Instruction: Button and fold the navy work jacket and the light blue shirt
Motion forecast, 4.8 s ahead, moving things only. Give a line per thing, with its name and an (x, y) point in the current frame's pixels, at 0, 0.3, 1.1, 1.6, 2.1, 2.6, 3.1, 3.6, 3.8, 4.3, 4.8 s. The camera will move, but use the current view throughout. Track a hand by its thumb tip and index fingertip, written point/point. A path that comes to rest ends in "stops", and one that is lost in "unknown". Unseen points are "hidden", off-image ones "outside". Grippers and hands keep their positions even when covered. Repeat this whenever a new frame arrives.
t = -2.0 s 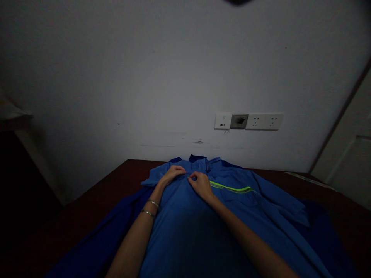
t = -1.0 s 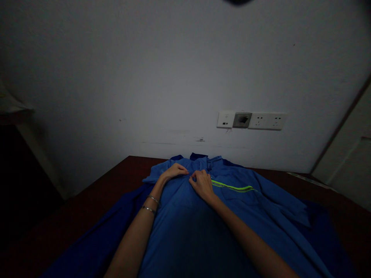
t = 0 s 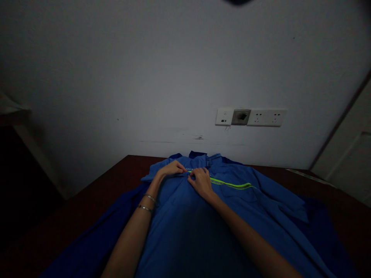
left hand: (183, 172)/(186, 174) (183, 174)/(186, 174) (185, 177)/(187, 176) (186, 179)/(187, 179) (186, 178)/(187, 177) stops

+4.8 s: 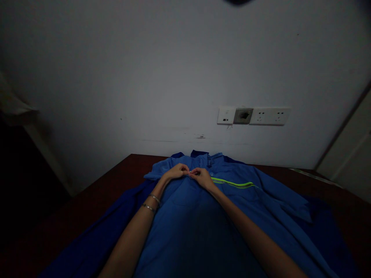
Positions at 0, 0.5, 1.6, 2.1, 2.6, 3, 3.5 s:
left hand: (189, 174)/(188, 175) (189, 174)/(188, 174) (185, 180)/(186, 179) (185, 179)/(185, 177) (182, 179)/(182, 173) (180, 181)/(181, 172) (205, 177)/(209, 173)
right hand: (189, 174)/(190, 174) (190, 175)/(190, 175) (191, 177)/(190, 179) (190, 177)/(189, 179) (198, 165)/(196, 167) (216, 153)/(214, 152) (246, 179)/(241, 179)

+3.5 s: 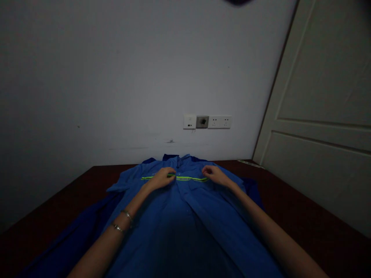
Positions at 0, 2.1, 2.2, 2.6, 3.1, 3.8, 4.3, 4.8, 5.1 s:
left hand: (174, 178)/(178, 174) (199, 174)/(198, 177) stops
right hand: (206, 174)/(202, 174) (205, 186)/(204, 187) (205, 184)/(205, 184) (203, 181)/(203, 182) stops

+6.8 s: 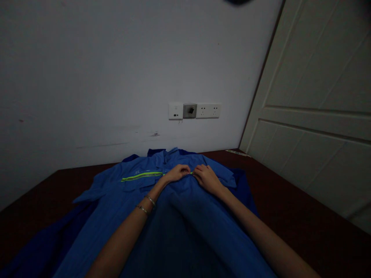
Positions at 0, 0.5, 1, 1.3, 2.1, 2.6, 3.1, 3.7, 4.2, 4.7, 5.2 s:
light blue shirt: (169, 212) (169, 212) (169, 214) (170, 215) (170, 218) (170, 218) (170, 217) (170, 223) (167, 230) (166, 235) (168, 232)
left hand: (189, 174)/(190, 175) (189, 174)/(190, 175) (190, 172)/(192, 174) (190, 173)/(193, 175) (191, 176)/(185, 180) (191, 176)/(185, 179) (190, 176)/(189, 178) (183, 153)/(181, 156) (161, 175)/(160, 181) (159, 196)/(159, 200) (166, 191)/(167, 196)
right hand: (195, 175)/(194, 176) (196, 176)/(194, 178) (193, 172)/(192, 174) (192, 176)/(190, 176) (192, 179)/(188, 177) (193, 177)/(189, 175) (196, 178)/(191, 174) (191, 176)/(187, 174) (173, 205)/(173, 201) (176, 196)/(173, 198) (187, 191)/(179, 187)

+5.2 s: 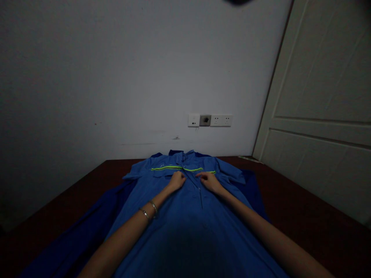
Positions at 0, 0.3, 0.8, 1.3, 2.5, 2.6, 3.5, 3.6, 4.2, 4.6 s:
light blue shirt: (187, 208) (187, 208) (186, 205) (185, 201) stops
left hand: (185, 179)/(186, 183) (188, 179)/(185, 180) (187, 179)/(187, 178) (188, 182)/(187, 179) (187, 179)/(187, 175) (187, 179)/(188, 175) (187, 178)/(187, 179) (186, 178)/(187, 179) (185, 178)/(189, 175) (186, 178)/(188, 179)
right hand: (202, 179)/(196, 176) (199, 179)/(197, 178) (199, 175)/(198, 171) (194, 175)/(193, 172) (193, 176)/(189, 172) (193, 176)/(189, 172) (191, 176)/(189, 171) (191, 177)/(189, 172) (192, 178)/(186, 172) (192, 177)/(187, 169)

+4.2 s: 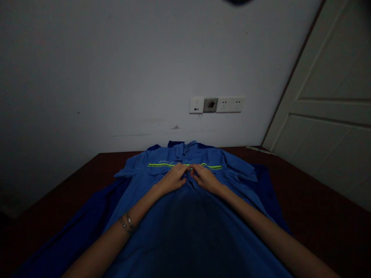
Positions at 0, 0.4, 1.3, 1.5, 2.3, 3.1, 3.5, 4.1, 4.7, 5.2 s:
light blue shirt: (187, 205) (187, 205) (188, 206) (187, 206) (187, 206) (187, 209) (190, 222) (191, 228) (192, 225) (193, 226)
left hand: (186, 177)/(190, 173) (187, 178)/(190, 178) (182, 177)/(186, 180) (184, 178)/(186, 181) (189, 179)/(189, 178) (187, 177)/(188, 175) (188, 182)/(190, 184) (195, 208)/(194, 209) (197, 202)/(194, 200) (197, 204)/(195, 203)
right hand: (194, 176)/(187, 169) (194, 176)/(188, 166) (192, 177)/(193, 169) (193, 176)/(193, 168) (192, 176)/(192, 166) (195, 177)/(194, 172) (207, 200)/(202, 203) (204, 204)/(206, 200) (205, 205)/(203, 198) (208, 201)/(205, 197)

